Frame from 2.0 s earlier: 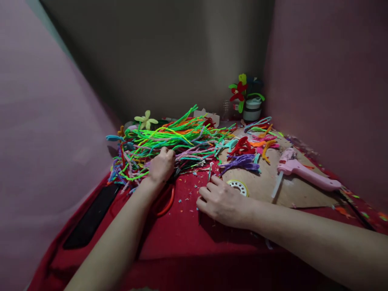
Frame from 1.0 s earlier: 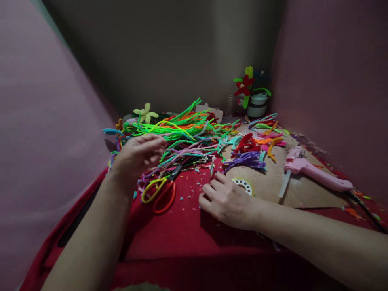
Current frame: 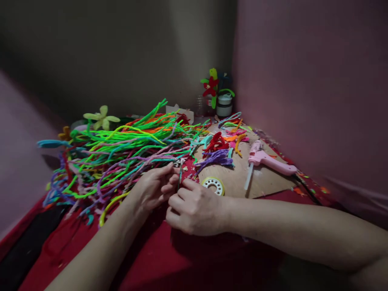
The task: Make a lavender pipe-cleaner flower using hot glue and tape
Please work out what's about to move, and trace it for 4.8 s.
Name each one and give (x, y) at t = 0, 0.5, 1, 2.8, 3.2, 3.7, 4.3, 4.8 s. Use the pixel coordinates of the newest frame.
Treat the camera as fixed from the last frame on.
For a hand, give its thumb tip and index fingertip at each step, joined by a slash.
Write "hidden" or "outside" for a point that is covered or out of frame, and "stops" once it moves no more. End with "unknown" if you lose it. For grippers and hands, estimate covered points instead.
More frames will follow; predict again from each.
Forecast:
green wire stem with pale pink stamen tip: (180, 178) (174, 184) (179, 177) (161, 165) (172, 172) (168, 181) (169, 181) (124, 165)
purple pipe-cleaner petal: hidden hidden hidden (209, 156) (184, 166) (178, 179) (186, 177) (136, 150)
left hand: (177, 167)/(177, 175) (176, 174)/(177, 178) (184, 182)/(181, 178) (163, 168)/(169, 168) (175, 175)/(182, 178) (184, 187)/(182, 189) (184, 186)/(182, 190) (142, 160)/(140, 162)
right hand: (173, 213)/(173, 212) (171, 222)/(170, 224) (170, 228)/(171, 228) (220, 143)/(214, 145) (196, 161)/(191, 159) (190, 178)/(177, 169) (194, 171)/(184, 165) (161, 158)/(163, 159)

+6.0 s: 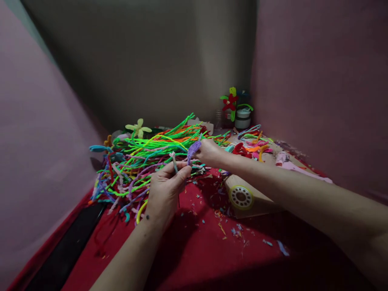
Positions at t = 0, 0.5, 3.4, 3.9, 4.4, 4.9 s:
green wire stem with pale pink stamen tip: (176, 167) (190, 172) (179, 168) stops
purple pipe-cleaner petal: (193, 150) (203, 155) (193, 156) stops
pink hot glue gun: (291, 167) (291, 167) (228, 177) stops
left hand: (192, 169)/(189, 167) (206, 177)/(199, 177) (195, 170)/(194, 170) stops
right hand: (193, 156)/(191, 159) (302, 166)/(293, 151) (236, 194)/(218, 181) unknown

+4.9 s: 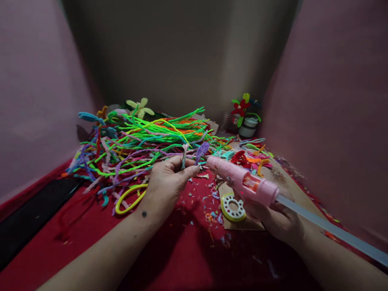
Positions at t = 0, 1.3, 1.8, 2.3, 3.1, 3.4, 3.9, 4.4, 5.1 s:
green wire stem with pale pink stamen tip: (184, 161) (178, 157) hidden hidden (190, 164) (192, 167) (195, 159) (207, 168) (210, 171)
purple pipe-cleaner petal: (202, 150) (196, 145) hidden hidden (216, 156) (218, 157) (223, 156) stops
pink hot glue gun: (247, 183) (256, 202) (295, 202) (300, 200) (307, 204) stops
left hand: (201, 167)/(197, 168) (201, 163)/(192, 158) unknown
right hand: (242, 204)/(242, 208) (266, 216)/(261, 201) (292, 210)/(294, 190) (296, 216)/(299, 185) (211, 176)/(216, 176) (210, 176)/(219, 174) (216, 168)/(221, 172) (216, 167)/(219, 167) (215, 171)/(218, 169)

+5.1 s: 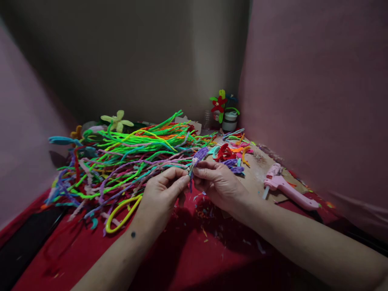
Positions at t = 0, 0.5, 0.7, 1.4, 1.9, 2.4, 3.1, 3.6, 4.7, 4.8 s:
green wire stem with pale pink stamen tip: (190, 173) (191, 174) (192, 174) (191, 171) (192, 175) (192, 175) (192, 174) (170, 166) (174, 169) (174, 169)
purple pipe-cleaner petal: (200, 155) (198, 156) (198, 155) (198, 155) (199, 156) (196, 154) (191, 155) (166, 141) (172, 144) (173, 144)
left hand: (192, 177)/(190, 183) (195, 181)/(191, 186) (195, 181)/(191, 185) (196, 177)/(198, 177) (200, 181)/(198, 184) (195, 180)/(194, 184) (194, 179)/(192, 186) (177, 164)/(174, 169) (180, 167)/(178, 169) (180, 167)/(178, 169)
right hand: (192, 173)/(196, 170) (193, 173)/(195, 172) (193, 173)/(196, 173) (193, 175)/(195, 172) (197, 178)/(197, 171) (196, 175)/(195, 171) (194, 172)/(192, 174) (210, 160)/(207, 155) (251, 153)/(246, 151) (247, 148)/(242, 150)

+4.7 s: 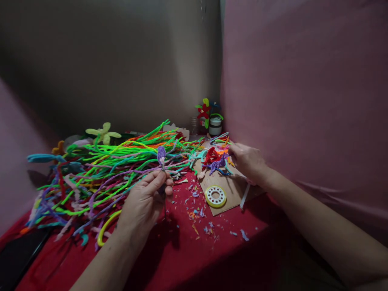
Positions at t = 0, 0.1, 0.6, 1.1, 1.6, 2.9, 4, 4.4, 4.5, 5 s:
green wire stem with pale pink stamen tip: (164, 176) (164, 176) (165, 175) (165, 175) (192, 169) (194, 160) (178, 170) (184, 169) (185, 170) (182, 166)
purple pipe-cleaner petal: (161, 154) (162, 153) (163, 154) (164, 155) (193, 154) (198, 142) (180, 143) (186, 146) (187, 147) (180, 144)
purple pipe-cleaner petal: (221, 161) (218, 159) (212, 153) (213, 160) (208, 167) (219, 159) (198, 154) (205, 157) (206, 158) (200, 151)
pink hot glue gun: (256, 177) (256, 177) (256, 177) (256, 177) (256, 177) (256, 177) (256, 177) (266, 176) (264, 176) (291, 159)
left hand: (169, 173)/(168, 176) (170, 173)/(168, 176) (170, 173)/(168, 176) (171, 174)/(169, 177) (195, 171)/(196, 169) (198, 160)/(198, 162) (184, 165)/(182, 169) (191, 168)/(187, 170) (191, 169)/(187, 171) (187, 165)/(184, 169)
right hand: (233, 155)/(229, 154) (230, 150)/(226, 153) (224, 147)/(219, 150) (225, 152)/(218, 151) (216, 162)/(209, 162) (231, 156)/(232, 153) (262, 170)/(256, 169) (269, 185)/(264, 176) (269, 186)/(264, 176) (275, 177)/(270, 175)

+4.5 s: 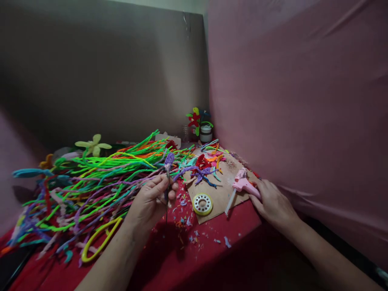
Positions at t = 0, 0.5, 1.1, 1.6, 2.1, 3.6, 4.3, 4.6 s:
green wire stem with pale pink stamen tip: (167, 182) (164, 178) (124, 180) (129, 181) (133, 181) stops
purple pipe-cleaner petal: (170, 159) (162, 157) (119, 157) (124, 158) (129, 160) stops
purple pipe-cleaner petal: (189, 169) (182, 163) (139, 159) (143, 159) (146, 160) stops
pink hot glue gun: (244, 184) (257, 170) (186, 157) (184, 167) hidden (189, 170) stops
left hand: (173, 181)/(171, 183) (168, 178)/(167, 181) (130, 180)/(128, 182) (133, 182)/(131, 184) (135, 182)/(135, 185) stops
right hand: (254, 192)/(249, 183) (254, 184)/(251, 182) (187, 173)/(192, 183) (184, 182)/(181, 183) unknown

